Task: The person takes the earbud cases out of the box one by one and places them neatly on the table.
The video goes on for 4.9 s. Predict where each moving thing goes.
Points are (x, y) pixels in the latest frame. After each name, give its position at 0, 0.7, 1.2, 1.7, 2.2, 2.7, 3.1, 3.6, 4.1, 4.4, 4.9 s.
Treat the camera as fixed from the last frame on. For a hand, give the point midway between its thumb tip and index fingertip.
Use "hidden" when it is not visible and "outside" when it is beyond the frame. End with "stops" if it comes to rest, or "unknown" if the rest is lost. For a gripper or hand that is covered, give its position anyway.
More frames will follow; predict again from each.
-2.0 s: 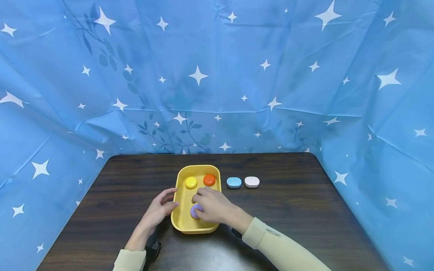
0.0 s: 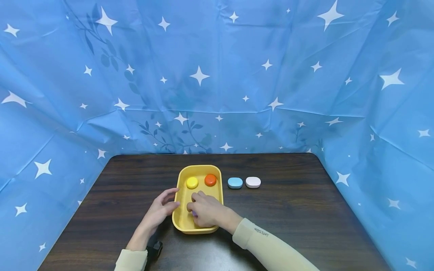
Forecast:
purple round earbud case: (197, 212) (198, 212) (200, 211) (203, 208) (206, 205) (213, 202) (219, 200) (227, 199) (233, 197) (238, 195) (245, 193)
right hand: (195, 216) (195, 215) (196, 213) (200, 210) (204, 208) (211, 205) (216, 203) (224, 202) (230, 199) (235, 197) (243, 195)

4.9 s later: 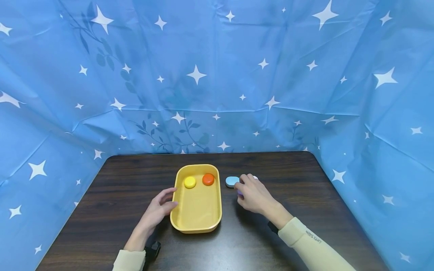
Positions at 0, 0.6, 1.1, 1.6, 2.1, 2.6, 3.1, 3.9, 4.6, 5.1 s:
purple round earbud case: (243, 191) (249, 187) (252, 184) (256, 181) (261, 179) (265, 178) (266, 179) stops
right hand: (241, 194) (247, 188) (251, 184) (254, 181) (259, 179) (263, 180) (265, 179) (265, 182) (265, 179) (262, 172)

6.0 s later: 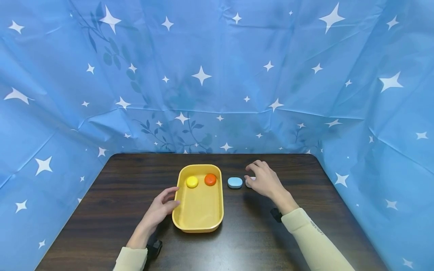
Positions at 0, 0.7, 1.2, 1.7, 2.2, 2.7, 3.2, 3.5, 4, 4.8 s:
right hand: (249, 174) (240, 174) (232, 172) (225, 173) (218, 172) (212, 174) (207, 177) (205, 179) (204, 181) (202, 182)

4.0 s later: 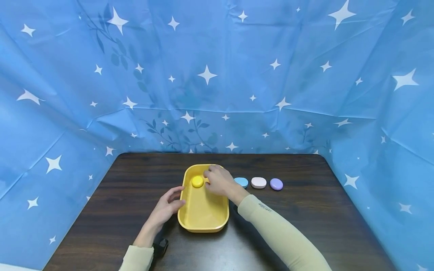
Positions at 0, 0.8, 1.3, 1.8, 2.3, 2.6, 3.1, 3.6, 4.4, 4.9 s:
right hand: (209, 181) (208, 182) (207, 181) (208, 185) (208, 190) (207, 191) (207, 192) (205, 190) (207, 189) (211, 188)

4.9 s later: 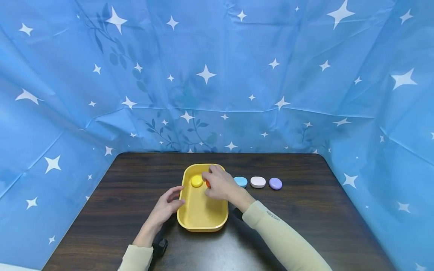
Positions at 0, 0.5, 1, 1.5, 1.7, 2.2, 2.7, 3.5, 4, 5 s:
orange-red round earbud case: (211, 184) (217, 183) (222, 183) (228, 183) (230, 183) (236, 182) (241, 182) (249, 181) (254, 180) (266, 180)
right hand: (210, 187) (215, 186) (220, 186) (226, 185) (228, 184) (234, 185) (238, 184) (246, 184) (252, 183) (263, 182)

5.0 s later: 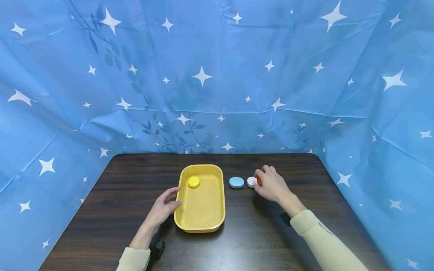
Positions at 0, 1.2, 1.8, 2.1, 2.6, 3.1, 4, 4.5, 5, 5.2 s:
orange-red round earbud case: (262, 180) (273, 178) (279, 177) (281, 176) (285, 178) (286, 181) (287, 182) hidden hidden hidden
right hand: (259, 182) (272, 180) (278, 178) (280, 177) (284, 179) (284, 183) (286, 181) (282, 176) (276, 174) (273, 172)

